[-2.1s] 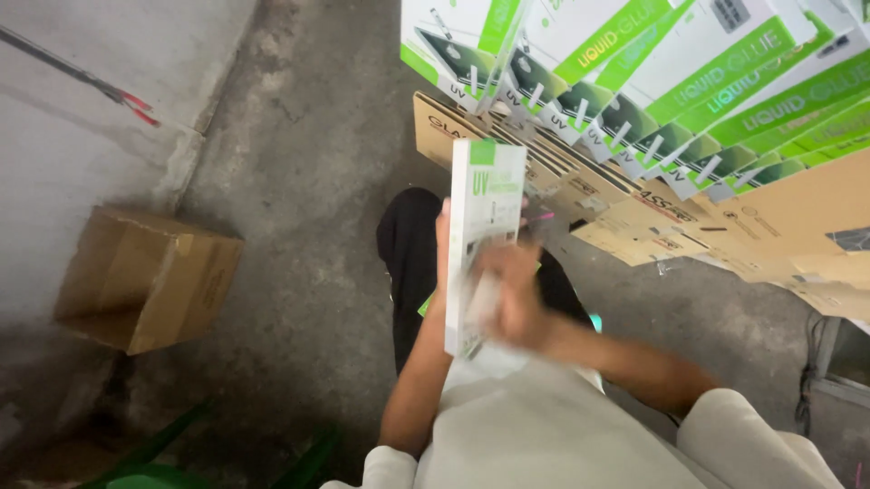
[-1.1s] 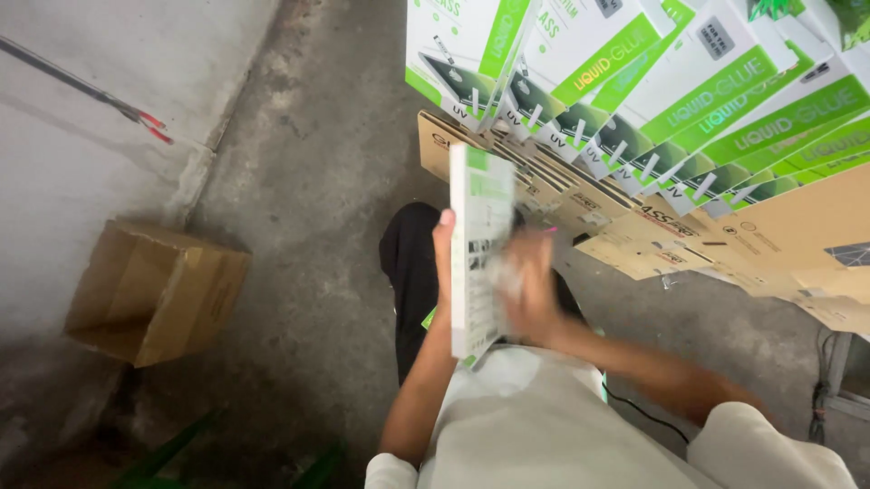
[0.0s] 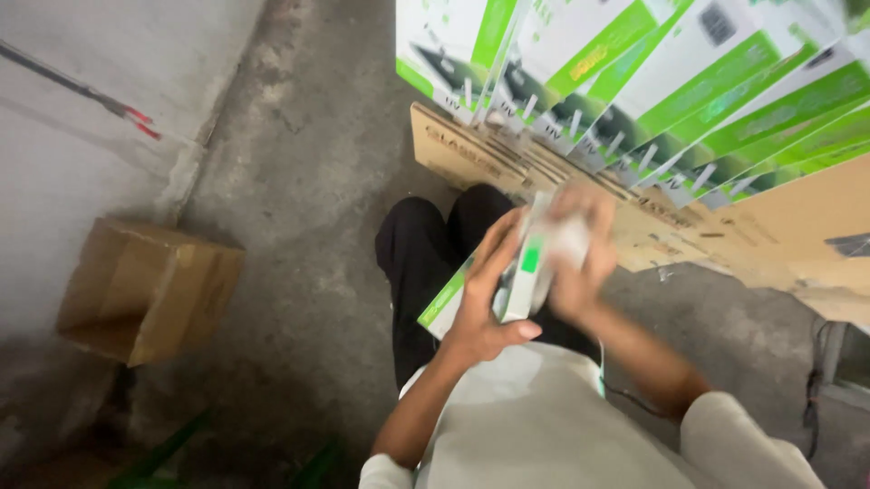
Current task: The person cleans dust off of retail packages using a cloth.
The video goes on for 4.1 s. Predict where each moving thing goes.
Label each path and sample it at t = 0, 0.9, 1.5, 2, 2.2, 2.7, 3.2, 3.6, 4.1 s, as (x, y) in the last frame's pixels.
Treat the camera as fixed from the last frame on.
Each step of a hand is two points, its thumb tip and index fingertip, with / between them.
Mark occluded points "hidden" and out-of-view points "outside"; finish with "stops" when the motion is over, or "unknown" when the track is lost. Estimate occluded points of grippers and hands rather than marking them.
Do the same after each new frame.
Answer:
white and green UV glass package: (529, 261) (463, 268) (454, 271) (480, 269) (522, 281) (510, 262) (469, 241) (482, 287) (490, 287)
white cloth: (565, 244) (457, 268) (496, 290) (526, 303) (473, 287) (449, 303) (521, 280) (504, 187) (518, 214)
left hand: (542, 329)/(523, 214) (387, 208)/(460, 187) (383, 195)/(462, 189) (425, 187)/(499, 196) (479, 196)/(540, 222) (461, 207)/(510, 222) (438, 202)/(426, 175) (460, 234)/(498, 220) (475, 254)/(482, 199)
right hand: (540, 260)/(533, 238) (467, 284)/(449, 253) (482, 365)/(444, 345) (513, 368)/(477, 366) (455, 345)/(430, 351) (461, 308)/(444, 292) (520, 257)/(511, 254) (505, 185)/(513, 185) (524, 213)/(525, 213)

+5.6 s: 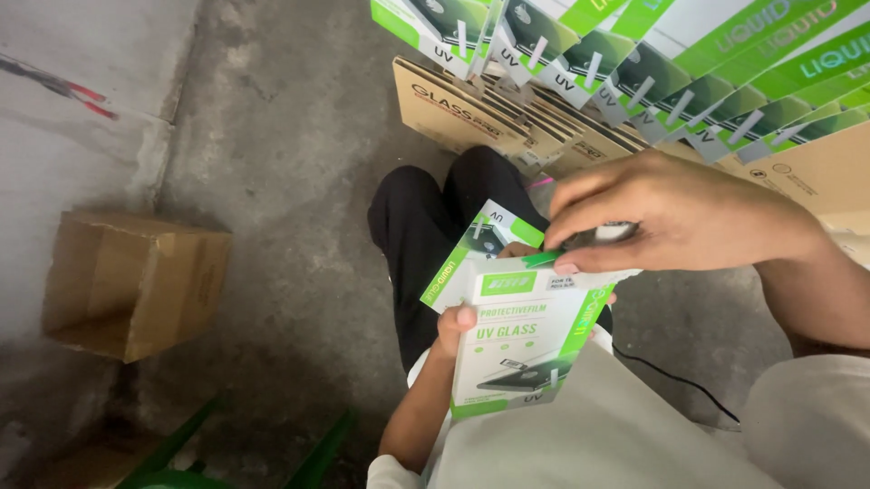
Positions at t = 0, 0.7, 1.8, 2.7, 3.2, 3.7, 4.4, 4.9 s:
white and green UV glass package: (523, 336) (513, 282) (696, 154) (617, 62) (648, 76) (672, 61) (681, 34) (655, 53)
white cloth: (608, 258) (668, 230) (748, 216) (663, 125) (677, 145) (696, 142) (730, 109) (705, 118)
left hand: (467, 310)/(547, 250) (443, 263)/(503, 211) outside outside outside outside outside outside
right hand: (567, 274)/(546, 250) (618, 211)/(580, 174) (746, 154)/(785, 114) (684, 46)/outside (700, 71)/outside (732, 79)/outside (784, 22)/outside (756, 24)/outside

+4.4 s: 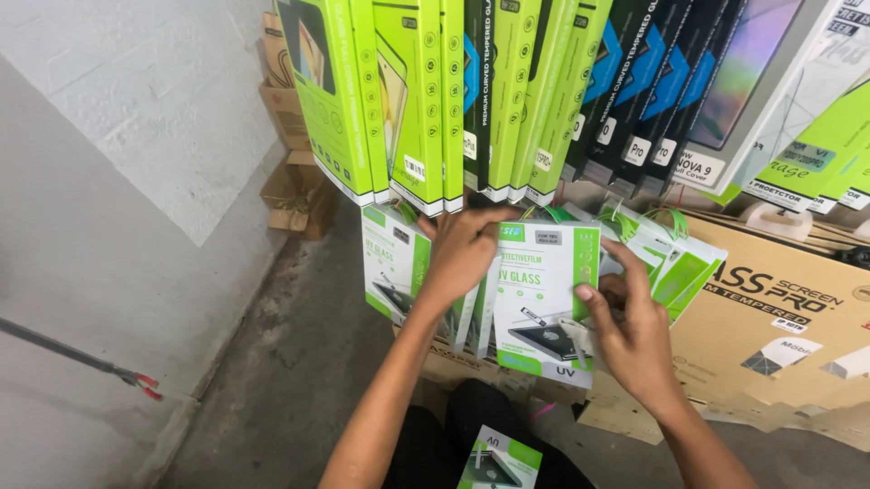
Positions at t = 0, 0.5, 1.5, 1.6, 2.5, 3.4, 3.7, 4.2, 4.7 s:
white and green UV glass package: (546, 299) (539, 309) (557, 303) (561, 303) (628, 355) (561, 349) (524, 368) stops
white cloth: (582, 334) (578, 340) (593, 336) (598, 336) (707, 380) (631, 392) (614, 385) (516, 449) (520, 466)
left hand: (490, 228)/(521, 220) (528, 236)/(518, 218) (528, 217)/(519, 203) (521, 211)/(511, 212) (545, 204)/(532, 185) (507, 227)/(502, 209) (464, 451)/(486, 438) outside outside
right hand: (582, 291)/(608, 241) (575, 292)/(595, 244) (586, 285)/(602, 234) (594, 286)/(608, 236) (681, 309)/(682, 254) (601, 323)/(608, 278) (629, 338)/(675, 305) (514, 402)/(520, 391) (507, 420)/(507, 411)

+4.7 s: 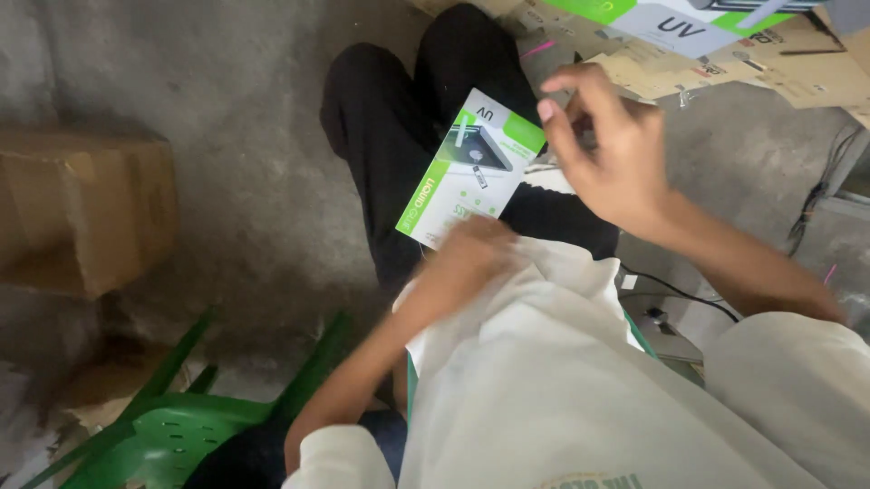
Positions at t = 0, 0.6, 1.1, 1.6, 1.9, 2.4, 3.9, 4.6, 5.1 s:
white and green UV glass package: (470, 174) (477, 173) (454, 146) (511, 171) (477, 142) (461, 145) (417, 157) (450, 249) (415, 235)
white cloth: (551, 177) (599, 149) (525, 132) (449, 185) (466, 232) (480, 191) (422, 244) (442, 224) (412, 319)
left hand: (509, 266)/(512, 259) (448, 187)/(438, 153) (443, 180)/(454, 156) (452, 172)/(493, 159) (418, 124)/(484, 121) (411, 156)/(459, 142) (379, 183)/(435, 164) (400, 173)/(444, 162) (363, 125)/(403, 146)
right hand: (550, 102)/(557, 86) (523, 114)/(524, 99) (542, 76)/(535, 78) (463, 190)/(459, 179) (421, 272)/(421, 268) (428, 232)/(435, 204) (434, 254)/(440, 235) (428, 246)/(433, 227) (412, 320)/(410, 305)

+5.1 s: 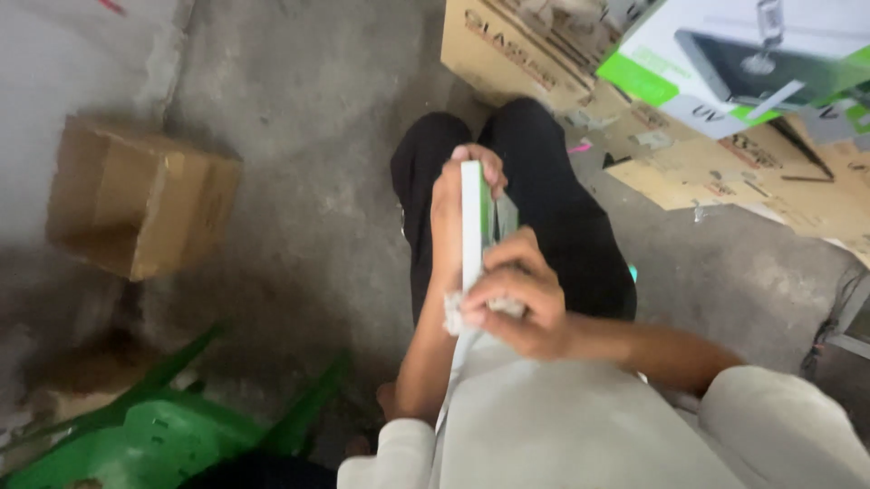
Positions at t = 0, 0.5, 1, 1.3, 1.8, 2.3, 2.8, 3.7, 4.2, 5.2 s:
white and green UV glass package: (483, 244) (490, 237) (544, 248) (590, 207) (571, 190) (571, 200) (539, 204) (566, 192) (591, 233) (541, 235)
white cloth: (469, 310) (483, 298) (517, 179) (554, 185) (524, 214) (490, 217) (454, 209) (566, 188) (529, 252) (633, 245)
left hand: (461, 155)/(487, 175) (457, 154)/(497, 181) (527, 195)/(473, 147) (565, 248)/(549, 204) (515, 250)/(503, 228) (491, 236)/(496, 230) (444, 227)/(452, 227) (474, 189)/(491, 206) (494, 227)/(502, 232) (485, 417)/(496, 408)
right hand: (468, 311)/(470, 297) (477, 326)/(479, 309) (504, 165)/(505, 146) (544, 165)/(558, 153) (536, 211)/(542, 194) (501, 237)/(504, 226) (441, 253)/(439, 213) (566, 175)/(585, 134) (528, 216)/(533, 200) (564, 219)/(577, 187)

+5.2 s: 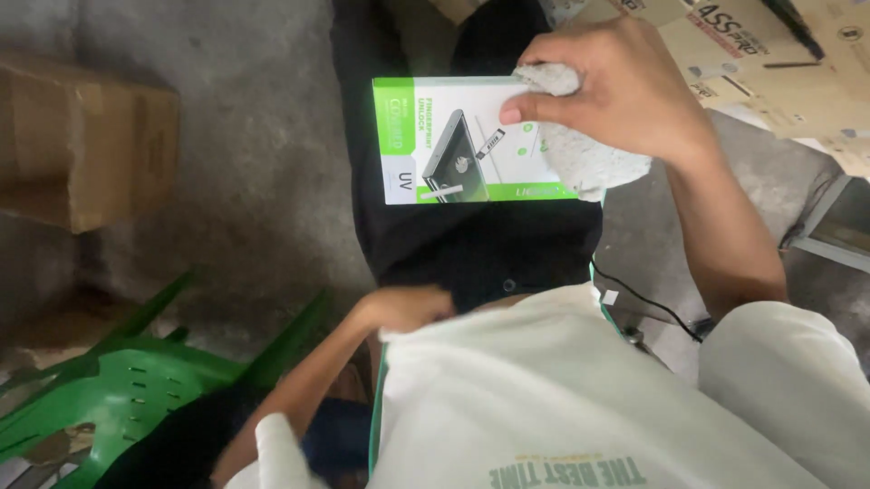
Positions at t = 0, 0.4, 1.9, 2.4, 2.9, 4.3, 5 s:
white and green UV glass package: (483, 140) (482, 133) (477, 95) (514, 85) (492, 109) (483, 103) (465, 112)
white cloth: (585, 143) (582, 136) (477, 117) (422, 143) (501, 95) (447, 148) (453, 173)
left hand: (447, 341)/(460, 332) (496, 352)/(511, 335) (431, 163)/(429, 143) (464, 202)/(455, 98) (455, 223)/(452, 142) (396, 147)/(450, 122) (394, 131)/(453, 106)
right hand: (507, 117)/(521, 77) (505, 115)/(514, 79) (479, 58)/(487, 28) (449, 147)/(447, 127) (517, 71)/(500, 46) (440, 130)/(424, 72) (448, 161)/(450, 144)

